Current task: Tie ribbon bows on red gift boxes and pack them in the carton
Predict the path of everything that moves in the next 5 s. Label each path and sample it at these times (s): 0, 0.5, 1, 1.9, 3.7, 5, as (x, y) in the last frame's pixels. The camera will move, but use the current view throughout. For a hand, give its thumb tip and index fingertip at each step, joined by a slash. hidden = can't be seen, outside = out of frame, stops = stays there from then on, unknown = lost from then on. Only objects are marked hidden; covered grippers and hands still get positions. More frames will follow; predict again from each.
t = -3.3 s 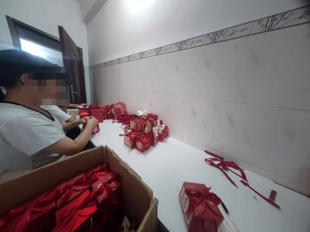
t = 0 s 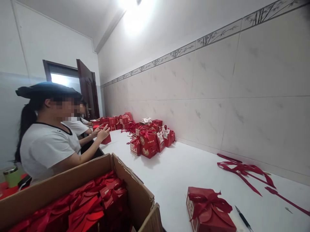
red gift box with ribbon bow: (209, 211) (209, 211) (209, 211) (211, 217) (208, 210) (209, 208)

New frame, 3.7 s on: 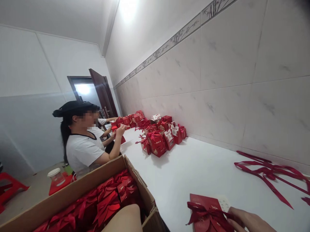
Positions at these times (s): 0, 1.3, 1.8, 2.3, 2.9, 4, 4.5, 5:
red gift box with ribbon bow: (209, 215) (207, 217) (209, 219) (217, 228) (211, 219) (210, 219) (210, 219) (206, 217)
right hand: (224, 214)/(224, 223) (230, 216)/(236, 228) (229, 212)/(236, 226) (227, 207)/(236, 224) (225, 209)/(242, 228) (227, 231)/outside outside (248, 210)/(247, 198)

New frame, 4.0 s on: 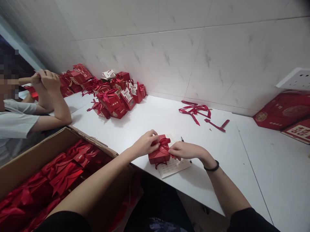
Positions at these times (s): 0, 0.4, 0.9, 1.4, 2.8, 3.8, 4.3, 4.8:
red gift box with ribbon bow: (159, 150) (159, 151) (154, 153) (154, 153) (162, 147) (160, 153) (165, 161) (165, 160)
left hand: (159, 143)/(157, 145) (158, 144)/(160, 141) (152, 124)/(155, 131) unknown
right hand: (169, 152)/(177, 160) (172, 160)/(180, 167) (181, 136)/(182, 129) (187, 137)/(176, 135) (155, 157)/(154, 159) (155, 166)/(156, 171) (184, 158)/(181, 157) (172, 151)/(176, 155)

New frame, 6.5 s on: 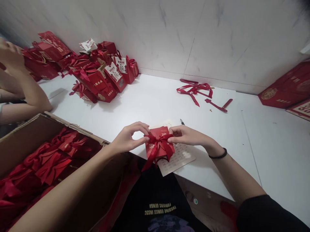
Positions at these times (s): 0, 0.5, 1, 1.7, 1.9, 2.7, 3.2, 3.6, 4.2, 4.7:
left hand: (148, 138)/(148, 138) (147, 138)/(149, 137) (144, 137)/(147, 137) (145, 137)/(147, 136) (146, 137)/(148, 135) (145, 136)/(146, 134) (145, 136)/(145, 135) (143, 137)/(145, 131) (149, 135)/(141, 144) (149, 140)/(141, 149)
right hand: (167, 140)/(173, 142) (167, 140)/(174, 141) (167, 141)/(177, 141) (166, 139)/(176, 141) (167, 139)/(177, 142) (166, 144)/(178, 145) (166, 140)/(176, 145) (166, 142)/(178, 145) (166, 141)/(174, 145) (166, 142)/(174, 147)

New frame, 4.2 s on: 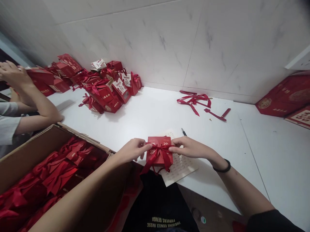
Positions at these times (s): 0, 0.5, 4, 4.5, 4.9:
red gift box with ribbon bow: (159, 151) (159, 153) outside (12, 231) (38, 211)
left hand: (153, 144)/(145, 153) (153, 148)/(145, 157) outside outside/(2, 211) (41, 221)/(32, 195)

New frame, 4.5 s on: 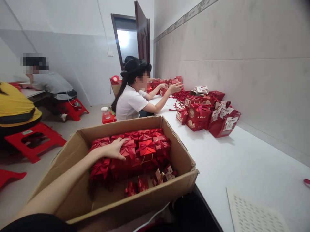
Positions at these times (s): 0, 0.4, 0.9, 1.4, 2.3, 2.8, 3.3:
black and clear pen: hidden hidden (265, 218) (300, 231) outside outside outside
handwritten paper sheet: (254, 214) (254, 214) (254, 214) (248, 192) (237, 187) stops
left hand: (123, 159)/(128, 139) (131, 158)/(135, 141) (233, 177)/(236, 166) (232, 194)/(241, 182) (240, 195)/(241, 182) (238, 194)/(238, 179) (238, 195)/(239, 180)

